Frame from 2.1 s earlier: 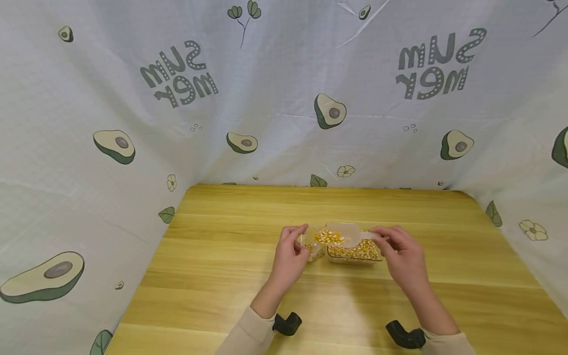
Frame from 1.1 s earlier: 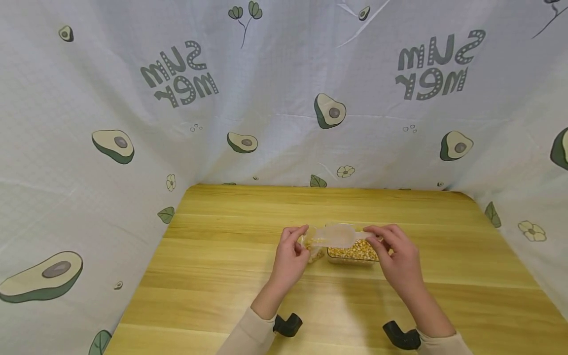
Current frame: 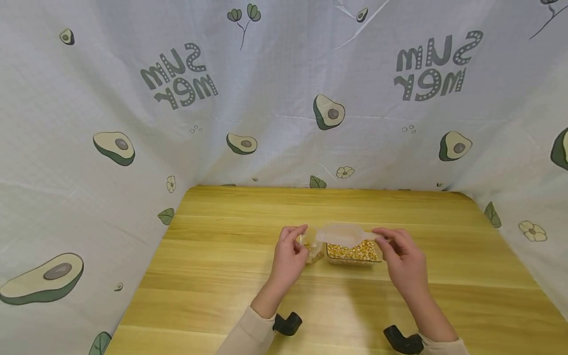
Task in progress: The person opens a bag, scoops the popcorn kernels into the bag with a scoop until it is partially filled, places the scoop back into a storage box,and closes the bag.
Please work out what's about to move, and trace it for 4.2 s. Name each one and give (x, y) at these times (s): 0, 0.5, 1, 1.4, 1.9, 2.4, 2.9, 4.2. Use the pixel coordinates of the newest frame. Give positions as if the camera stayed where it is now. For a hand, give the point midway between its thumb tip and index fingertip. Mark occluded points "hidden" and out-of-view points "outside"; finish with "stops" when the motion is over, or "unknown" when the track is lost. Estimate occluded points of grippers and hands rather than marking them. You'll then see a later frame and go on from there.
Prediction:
translucent plastic scoop: (344, 234) (363, 229) (360, 239) (366, 243) (366, 246) (362, 244) stops
right hand: (388, 237) (408, 238) (400, 244) (407, 246) (404, 248) (398, 250) (391, 252) (398, 249)

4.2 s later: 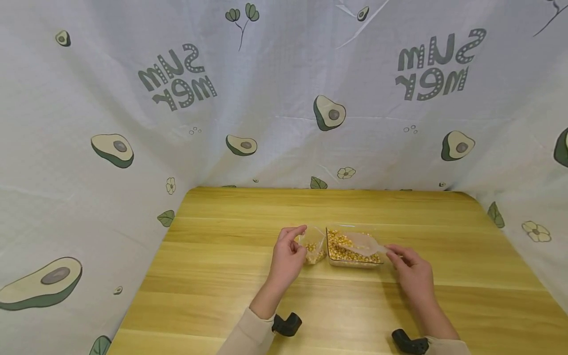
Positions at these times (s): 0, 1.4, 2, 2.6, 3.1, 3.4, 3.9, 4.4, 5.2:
translucent plastic scoop: (360, 244) (360, 233) (348, 235) (341, 236) (342, 236) (341, 237) (340, 237) (348, 234) (364, 237)
right hand: (400, 251) (401, 239) (390, 238) (384, 237) (383, 238) (382, 239) (382, 241) (392, 236) (408, 241)

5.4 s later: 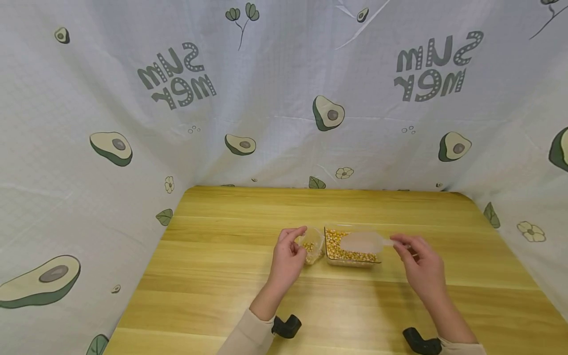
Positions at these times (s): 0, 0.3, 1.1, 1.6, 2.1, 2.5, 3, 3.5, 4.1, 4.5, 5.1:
right hand: (406, 244) (411, 245) (409, 249) (400, 253) (392, 254) (393, 254) (398, 254) (399, 254) (401, 251) (403, 249) (401, 243)

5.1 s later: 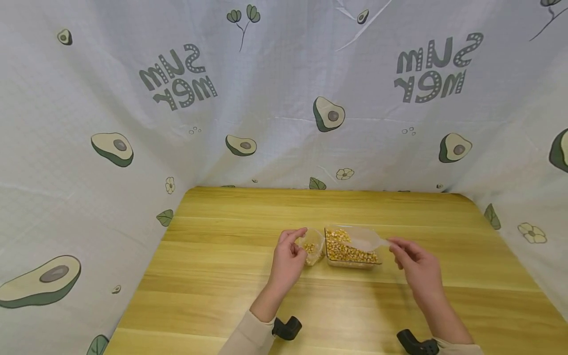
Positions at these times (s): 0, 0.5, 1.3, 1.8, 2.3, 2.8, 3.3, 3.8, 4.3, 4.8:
translucent plastic scoop: (361, 239) (352, 237) (342, 239) (338, 238) (336, 238) (336, 239) (335, 240) (336, 240) (344, 240) (363, 239)
right hand: (401, 244) (393, 242) (385, 241) (380, 238) (378, 239) (375, 239) (375, 242) (376, 247) (386, 246) (404, 249)

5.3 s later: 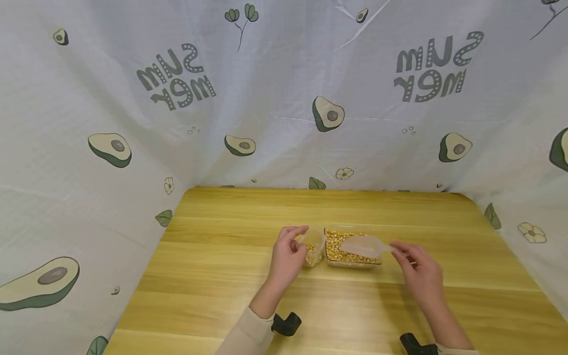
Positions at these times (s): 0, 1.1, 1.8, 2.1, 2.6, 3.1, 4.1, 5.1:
right hand: (405, 249) (400, 250) (391, 254) (391, 255) (392, 254) (394, 254) (394, 254) (398, 250)

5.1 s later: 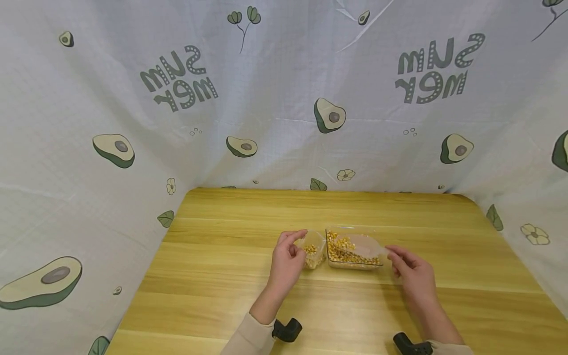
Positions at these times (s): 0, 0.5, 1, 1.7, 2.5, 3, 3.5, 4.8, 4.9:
translucent plastic scoop: (362, 247) (360, 239) (352, 237) (343, 239) (340, 240) (340, 240) (341, 241) (363, 239) (365, 240)
right hand: (399, 251) (400, 244) (392, 241) (386, 241) (382, 241) (382, 243) (383, 246) (406, 244) (407, 245)

